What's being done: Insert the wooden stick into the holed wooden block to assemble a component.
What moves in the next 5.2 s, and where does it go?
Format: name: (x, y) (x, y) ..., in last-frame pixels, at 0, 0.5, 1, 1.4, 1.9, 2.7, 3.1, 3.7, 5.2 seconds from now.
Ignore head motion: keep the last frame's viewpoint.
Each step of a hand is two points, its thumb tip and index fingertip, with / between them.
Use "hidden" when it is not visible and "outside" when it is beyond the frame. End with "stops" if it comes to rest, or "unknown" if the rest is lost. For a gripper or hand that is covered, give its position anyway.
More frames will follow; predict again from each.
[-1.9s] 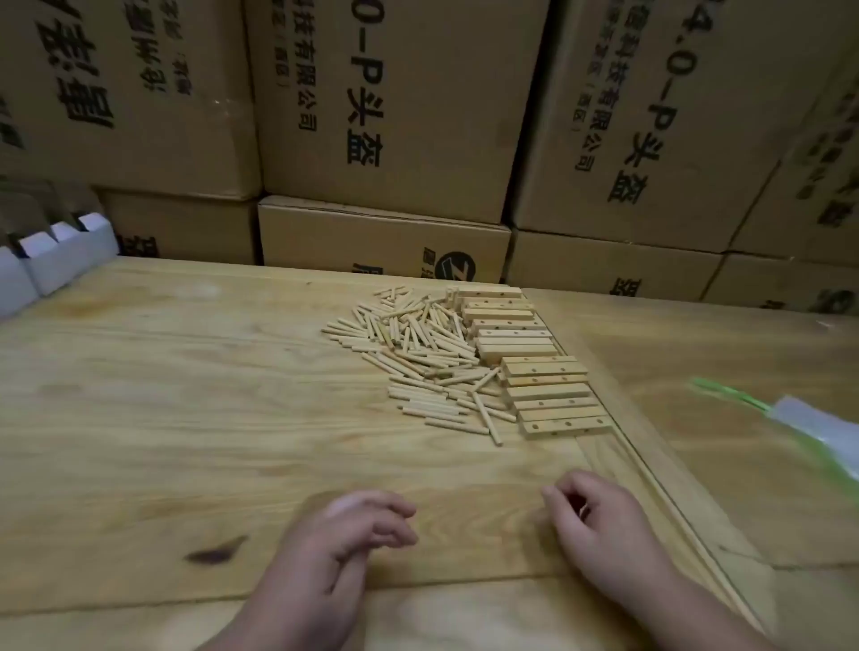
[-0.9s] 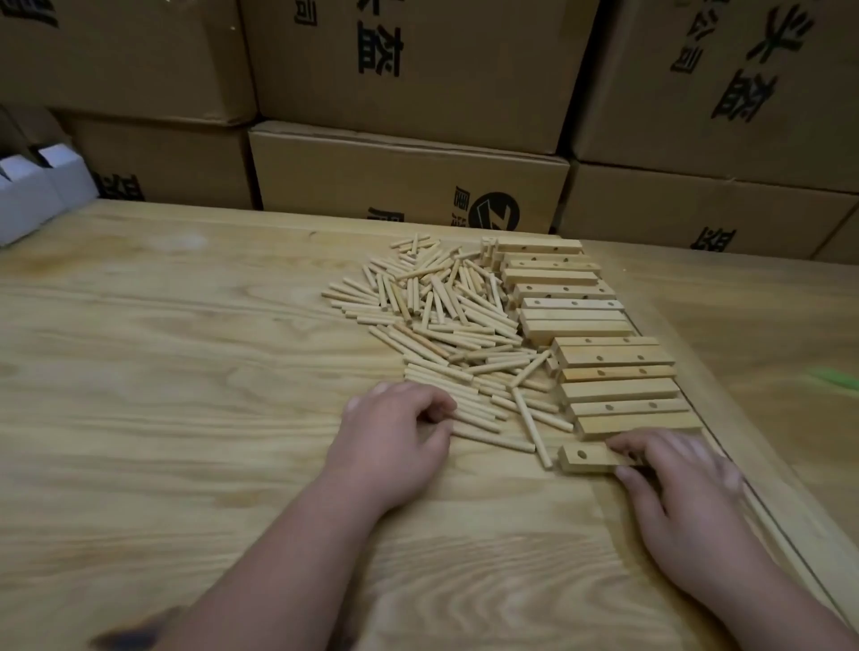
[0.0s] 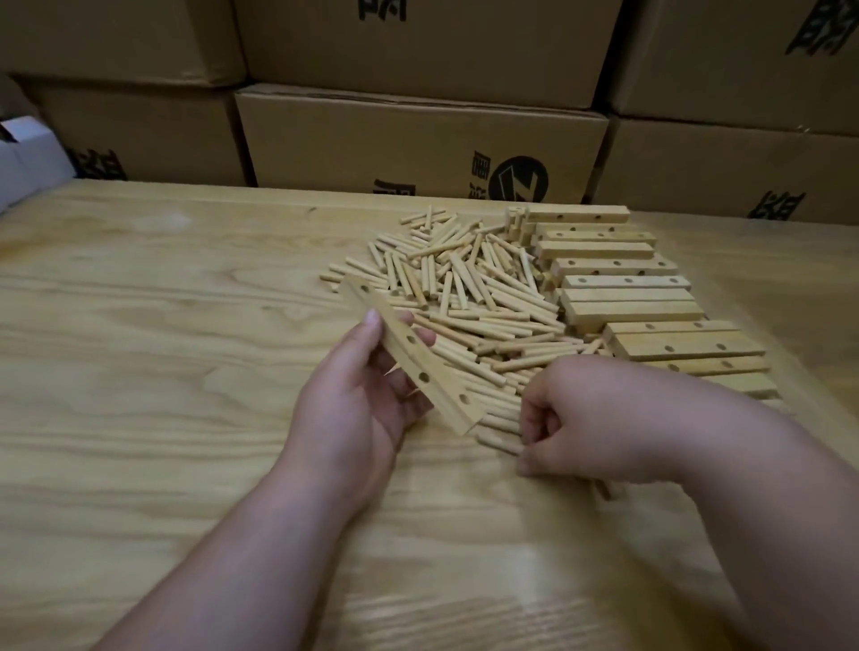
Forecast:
wooden block with holes: (409, 356) (403, 373) (396, 375) (359, 367) (377, 405) (371, 413) (373, 418) (378, 428) (376, 359)
thin wooden stick: (513, 448) (514, 345) (457, 383) (498, 332) (477, 348) (475, 356) (468, 354) (461, 358) (435, 275)
left hand: (380, 318)/(414, 321) (396, 314)/(442, 336) (399, 311)/(449, 331) (361, 312)/(414, 312) (401, 325)/(425, 336) (415, 336)/(418, 348) (400, 313)/(425, 347) (417, 329)/(425, 341) (376, 315)/(407, 316)
right hand: (510, 462)/(530, 451) (513, 328)/(489, 344) (456, 369)/(434, 379) (501, 324)/(484, 323) (457, 352)/(454, 330) (455, 361)/(453, 345) (458, 360)/(450, 341) (461, 359)/(448, 354) (459, 345)/(466, 347)

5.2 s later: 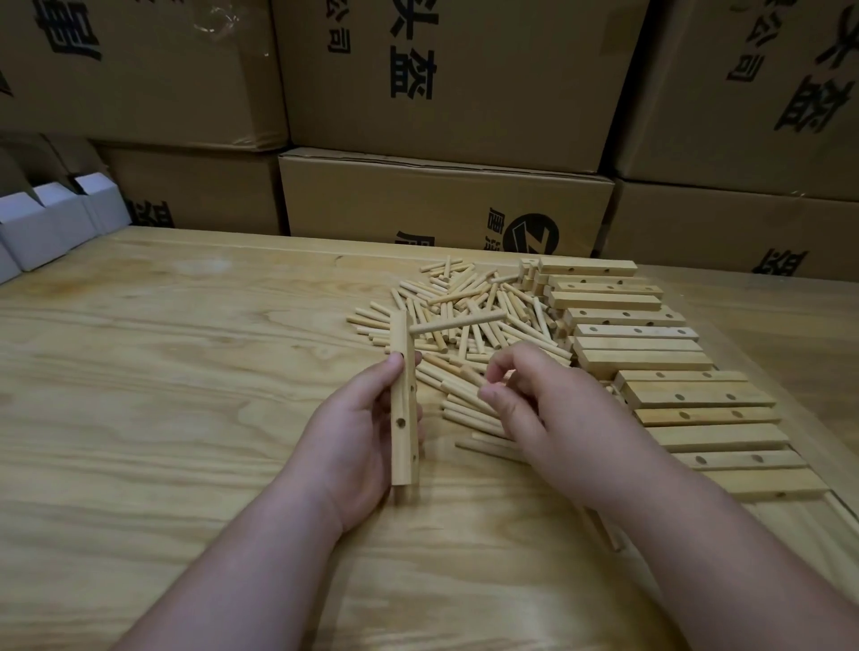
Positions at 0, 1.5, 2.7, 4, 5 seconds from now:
wooden block with holes: (404, 397) (419, 404) (414, 414) (424, 396) (392, 390)
thin wooden stick: (458, 322) (489, 339) (481, 341) (484, 347) (421, 311)
thin wooden stick: hidden (484, 403) (471, 408) (473, 417) (446, 356)
left hand: (404, 356)/(431, 358) (419, 357)/(435, 358) (391, 345)/(443, 376) (398, 361)/(423, 402) (359, 344)/(406, 370)
right hand: (480, 386)/(487, 389) (459, 410)/(454, 402) (450, 411)/(444, 406) (453, 395)/(453, 423) (480, 456)/(504, 457)

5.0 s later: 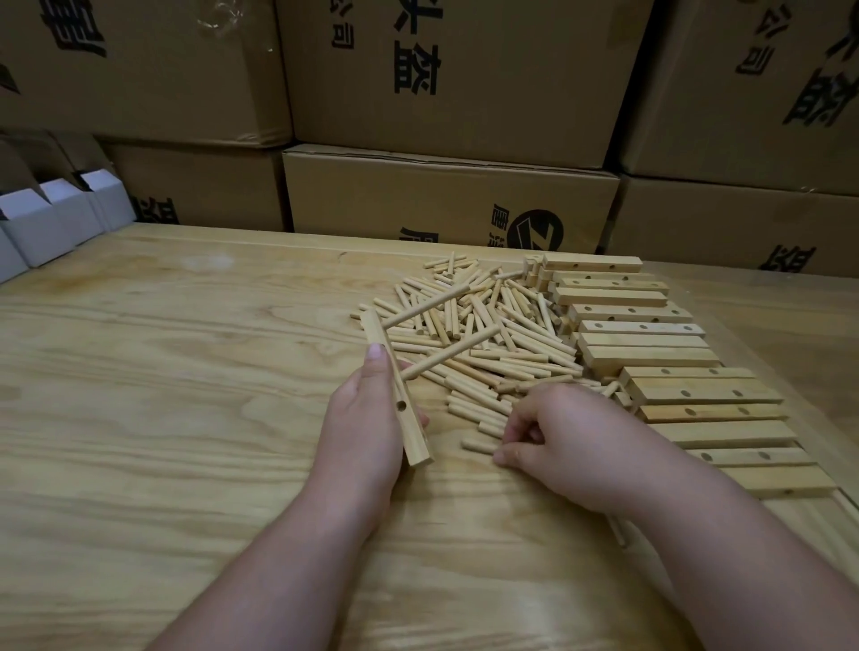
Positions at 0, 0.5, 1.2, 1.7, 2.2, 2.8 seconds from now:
thin wooden stick: (425, 306) (416, 285) (451, 306) (447, 304) (453, 309) (403, 270)
thin wooden stick: (451, 352) (443, 340) (465, 369) (460, 368) (464, 373) (441, 316)
thin wooden stick: (494, 450) (467, 427) (456, 442) (451, 446) (452, 451) (467, 372)
left hand: (363, 339)/(410, 365) (355, 339)/(416, 342) (368, 340)/(425, 363) (364, 342)/(417, 374) (372, 342)/(422, 380) (374, 328)/(409, 329)
right hand: (485, 451)/(509, 453) (450, 436)/(450, 434) (448, 437)/(438, 443) (444, 438)/(434, 448) (442, 445)/(429, 451) (521, 331)/(506, 318)

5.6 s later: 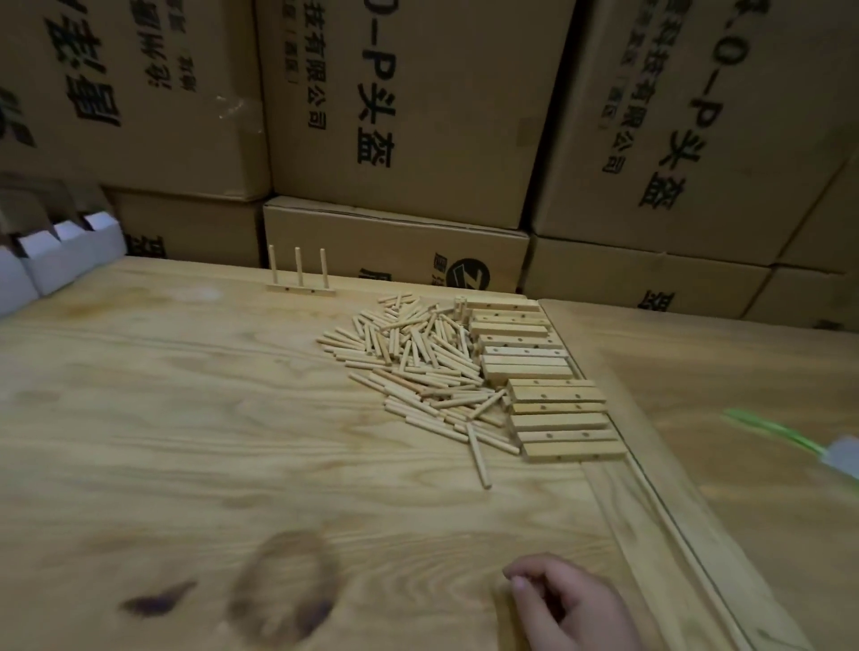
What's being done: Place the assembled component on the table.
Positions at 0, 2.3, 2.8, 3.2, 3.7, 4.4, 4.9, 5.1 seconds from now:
wooden block with holes: (573, 451) (551, 460) (431, 419) (375, 421) (358, 415) (312, 349) (345, 392) (351, 398)
thin wooden stick: (478, 455) (478, 455) (478, 453) (478, 452) (421, 402) (358, 482) (406, 407) (422, 392)
right hand: (506, 597)/(501, 583) (560, 484)/(546, 451) (446, 442)/(449, 416) (470, 459)/(481, 463) (422, 415)/(422, 415) (364, 492)/(375, 498) (404, 420)/(411, 430) (422, 405)/(418, 416)

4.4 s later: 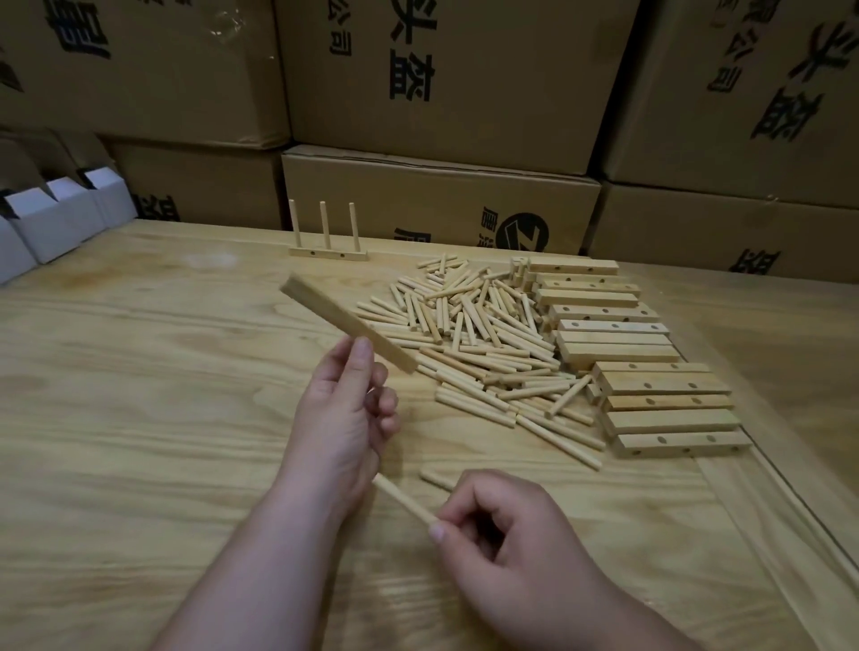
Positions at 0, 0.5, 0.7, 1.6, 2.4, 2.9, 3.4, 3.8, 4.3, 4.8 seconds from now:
wooden block with holes: (349, 323) (391, 379) (400, 386) (400, 415) (416, 443) (417, 466) (428, 432) (410, 406) (402, 413) (415, 421)
thin wooden stick: (419, 510) (476, 400) (495, 381) (495, 386) (487, 388) (492, 407) (472, 350) (425, 325) (460, 344) (478, 356)
left hand: (375, 339)/(368, 343) (398, 355)/(387, 343) (396, 364)/(407, 346) (403, 361)/(440, 375) (403, 350)/(450, 397) (443, 375)/(446, 419) (412, 367)/(448, 386) (399, 376)/(423, 364) (402, 372)/(433, 381) (416, 377)/(448, 385)
right hand: (433, 533)/(446, 538) (475, 420)/(487, 436) (497, 399)/(494, 415) (502, 396)/(501, 391) (495, 401)/(497, 393) (480, 409)/(478, 399) (546, 376)/(528, 360) (476, 427)/(484, 419) (476, 411)/(472, 408) (472, 427)/(462, 412)

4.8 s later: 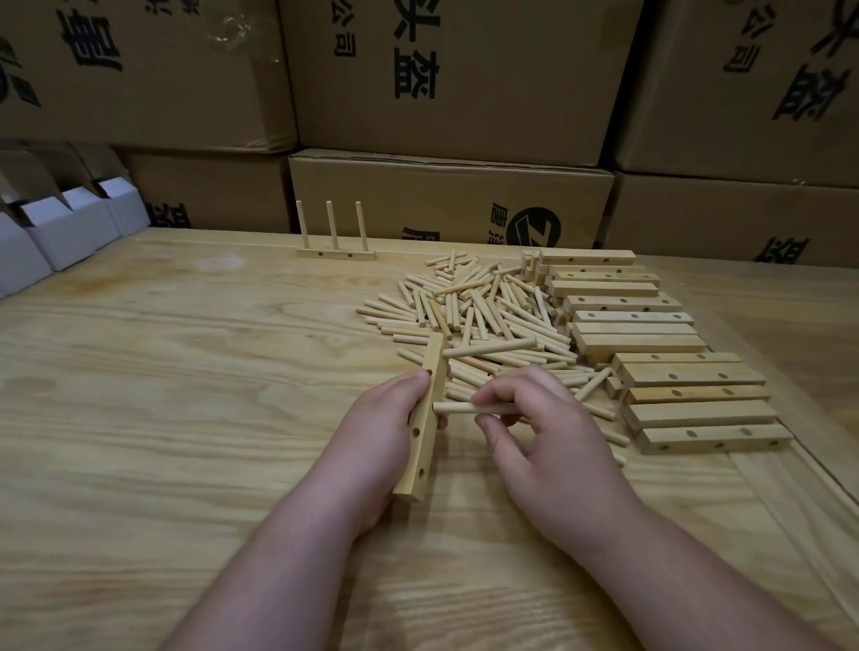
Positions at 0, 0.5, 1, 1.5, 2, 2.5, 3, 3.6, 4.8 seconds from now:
wooden block with holes: (423, 416) (422, 420) (423, 423) (437, 412) (396, 388) (375, 373) (371, 370) (389, 379) (405, 370)
thin wooden stick: (489, 348) (495, 360) (496, 368) (505, 350) (413, 298) (389, 282) (404, 284) (443, 308) (448, 291)
thin wooden stick: (479, 408) (479, 416) (475, 426) (493, 414) (431, 341) (413, 331) (421, 340) (448, 371) (463, 354)
thin wooden stick: hidden hidden hidden hidden (525, 398) (537, 414) (444, 421) (450, 437) (473, 420)
left hand: (423, 369)/(458, 377) (423, 374)/(457, 381) (425, 373)/(458, 393) (440, 366)/(465, 380) (371, 344)/(413, 347) (346, 327)/(393, 319) (345, 323)/(394, 325) (369, 335)/(412, 372) (400, 336)/(426, 330)
right hand: (484, 421)/(472, 404) (476, 420)/(468, 408) (472, 424)/(457, 424) (484, 412)/(473, 398) (509, 395)/(509, 388) (514, 403)/(512, 396) (489, 429)/(474, 416) (475, 437)/(468, 429) (506, 396)/(491, 413)

